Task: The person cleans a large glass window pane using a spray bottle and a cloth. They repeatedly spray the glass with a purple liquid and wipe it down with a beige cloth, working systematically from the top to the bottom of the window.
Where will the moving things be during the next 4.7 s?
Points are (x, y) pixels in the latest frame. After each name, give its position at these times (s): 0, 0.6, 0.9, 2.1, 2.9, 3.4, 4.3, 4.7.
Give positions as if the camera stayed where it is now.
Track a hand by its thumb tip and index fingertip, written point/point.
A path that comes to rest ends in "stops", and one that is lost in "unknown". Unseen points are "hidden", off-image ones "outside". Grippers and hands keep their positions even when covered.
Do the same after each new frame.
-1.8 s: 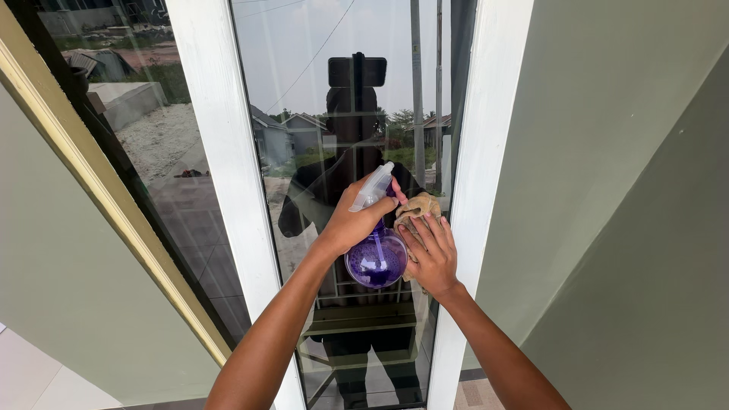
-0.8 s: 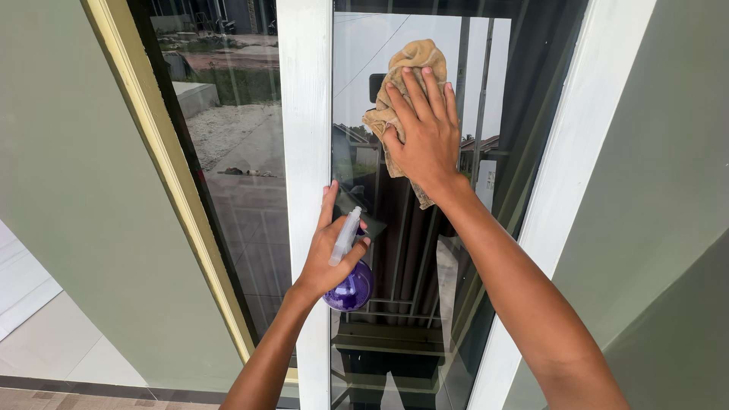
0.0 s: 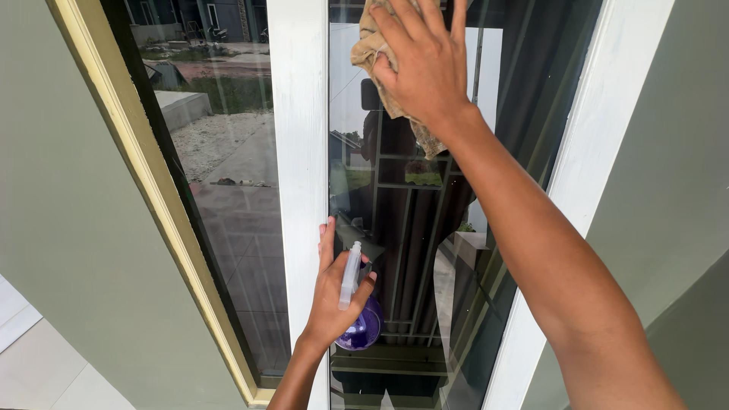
purple spray bottle: (357, 307) (356, 316) (355, 342) outside outside outside outside outside
beige cloth: (399, 63) (540, 86) (551, 111) (483, 311) (345, 316) (471, 352) (343, 355) (408, 364)
left hand: (371, 276)/(365, 267) (368, 285)/(366, 275) (368, 311)/(366, 299) (332, 387)/(319, 358) (319, 393)/(314, 365) (321, 403)/(318, 367) (316, 404)/(320, 369) (315, 405)/(322, 375)
right hand: (387, 54)/(382, 18) (550, 61)/(560, 28) (542, 114)/(557, 71) (473, 303)/(498, 281) (342, 339)/(328, 320) (461, 372)/(457, 344) (346, 384)/(331, 367) (417, 386)/(396, 371)

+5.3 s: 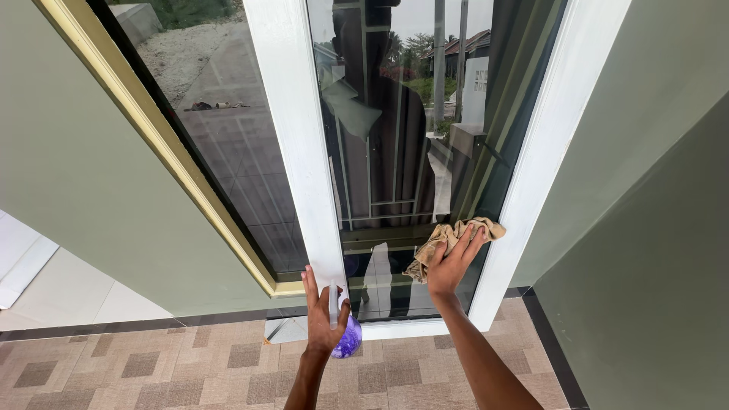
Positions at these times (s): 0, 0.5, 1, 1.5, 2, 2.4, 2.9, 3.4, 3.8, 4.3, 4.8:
purple spray bottle: (344, 327) (340, 322) (347, 332) (340, 315) (333, 265) (328, 230) (339, 223) (332, 230) stops
beige cloth: (451, 244) (364, 250) (434, 263) (469, 220) (467, 147) (411, 76) (356, 74) (450, 104) (368, 25) (430, 104) (509, 25)
left hand: (346, 302)/(341, 292) (344, 298)/(334, 288) (351, 307)/(342, 295) (344, 292)/(337, 277) (335, 235)/(329, 224) (330, 196)/(321, 189) (347, 189)/(339, 182) (343, 194)/(335, 190) stops
right hand: (442, 241)/(469, 224) (360, 274)/(351, 252) (427, 279)/(424, 259) (462, 223)/(481, 195) (447, 151)/(475, 111) (394, 94)/(403, 38) (349, 112)/(327, 74) (436, 119)/(434, 82) (357, 42)/outside (421, 117)/(418, 87) (505, 8)/outside

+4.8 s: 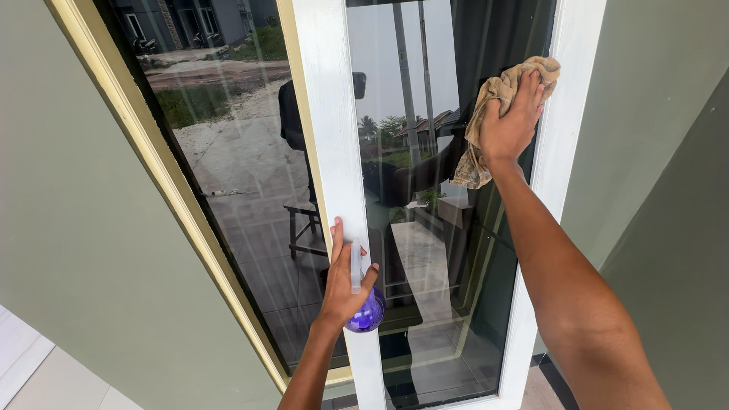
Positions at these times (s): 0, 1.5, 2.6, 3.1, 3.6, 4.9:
purple spray bottle: (362, 297) (382, 246) (376, 253) stops
beige cloth: (501, 114) (453, 84) (494, 103) (415, 165) (510, 103) (539, 62)
left hand: (375, 265)/(363, 260) (389, 212)/(379, 210) (386, 222)/(378, 216) (387, 224)/(379, 218) (390, 221)/(382, 217) (388, 218)/(377, 218)
right hand: (497, 102)/(526, 73) (443, 86)/(455, 48) (478, 105)/(491, 71) (416, 184)/(404, 166) (501, 106)/(507, 77) (540, 45)/(555, 10)

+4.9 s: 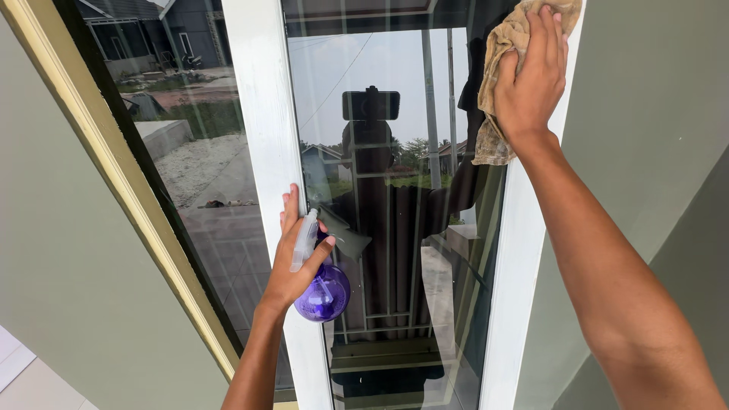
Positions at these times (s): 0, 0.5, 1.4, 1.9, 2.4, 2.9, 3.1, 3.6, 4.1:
purple spray bottle: (319, 279) (320, 277) (316, 278) (316, 277) (319, 271) (378, 251) (415, 231) (457, 222) (498, 143)
beige cloth: (518, 71) (351, 60) (483, 116) (424, 184) (521, 115) (522, 42) (518, 3) outside (547, 39)
white-framed glass window sash: (401, 199) (401, 199) (401, 199) (401, 199) (410, 199) (421, 177) (424, 161) (448, 145) (496, 133)
left hand: (333, 239)/(322, 237) (332, 237)/(322, 236) (331, 239)/(322, 237) (328, 236)/(319, 233) (330, 231)/(321, 229) (391, 207)/(378, 202) (431, 190)/(416, 184) (474, 182)/(455, 175) (526, 88)/(501, 79)
right hand: (519, 51)/(534, 11) (345, 73)/(336, 39) (474, 114)/(485, 84) (424, 207)/(409, 185) (510, 130)/(510, 92) (502, 34)/outside outside outside (544, 9)/outside

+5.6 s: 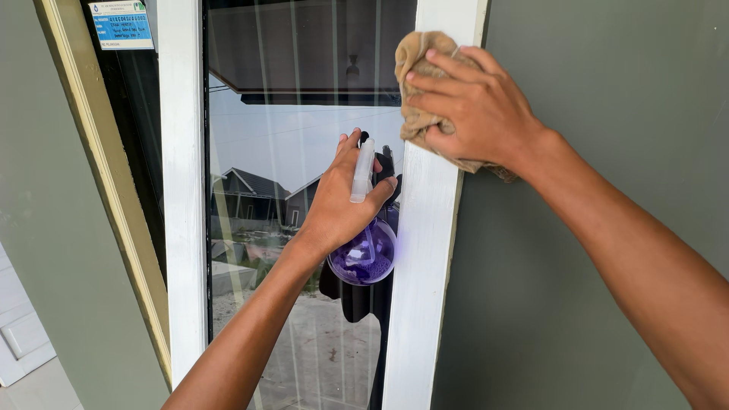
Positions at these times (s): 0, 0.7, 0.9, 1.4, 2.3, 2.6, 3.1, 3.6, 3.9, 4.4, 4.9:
purple spray bottle: (362, 232) (364, 226) (361, 232) (348, 288) (315, 406) outside outside outside outside outside outside
beige cloth: (439, 100) (447, 50) (456, 61) (453, 188) (420, 267) (432, 165) (428, 283) (456, 399) (449, 365) (438, 287) (466, 338)
white-framed glass window sash: (302, 268) (297, 254) (300, 255) (294, 260) (270, 274) (277, 277) (287, 273) (307, 271) (304, 279) (303, 284) (311, 276)
left hand: (390, 185)/(374, 173) (393, 175)/(378, 169) (388, 178)/(374, 175) (378, 243)/(365, 231) (341, 354)/(331, 331) (356, 367)/(343, 346) (379, 384)/(367, 363) outside/(372, 399) outside/(371, 391) (383, 405)/(372, 382) outside/(382, 395)
right hand: (431, 123)/(416, 104) (431, 12)/outside outside (448, 162)/(482, 120) (406, 267)/(423, 222) (407, 174)/(411, 129) (406, 298)/(399, 263) (454, 366)/(468, 333) (447, 327)/(471, 297) (402, 328)/(391, 290) (455, 325)/(483, 285)

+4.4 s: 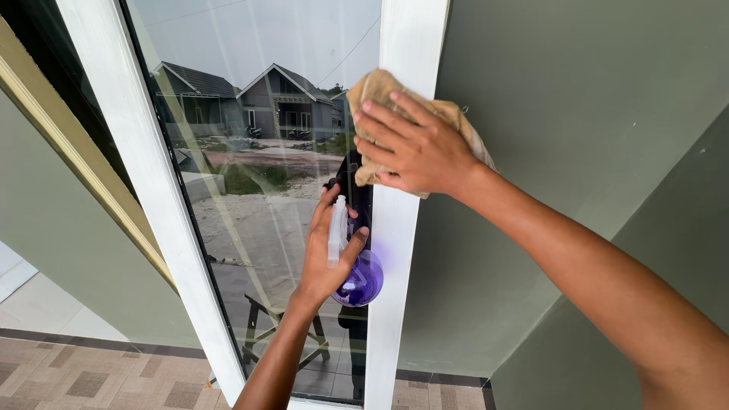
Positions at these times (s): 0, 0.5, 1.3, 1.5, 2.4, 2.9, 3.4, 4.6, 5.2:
purple spray bottle: (352, 264) (360, 272) (352, 280) (347, 281) (349, 315) (342, 316) (350, 316) (347, 325) (339, 327)
beige cloth: (408, 128) (433, 173) (412, 221) (416, 140) (418, 257) (460, 234) (438, 280) (440, 272) (432, 214)
white-framed glass window sash: (273, 139) (280, 132) (273, 128) (284, 139) (312, 141) (325, 149) (317, 147) (321, 142) (324, 149)
left hand: (363, 232)/(352, 217) (371, 239)/(362, 225) (364, 251)/(354, 234) (360, 250)/(350, 235) (366, 285)/(358, 268) (359, 281)/(350, 265) (365, 283)/(356, 269) (363, 293)/(355, 280) (352, 294)/(345, 280)
right hand: (376, 170)/(363, 135) (424, 163)/(450, 124) (402, 232)/(412, 198) (386, 159)/(393, 116) (394, 278)/(385, 256) (472, 201)/(462, 189) (452, 251)/(453, 237) (448, 256)/(455, 241) (391, 212)/(394, 184)

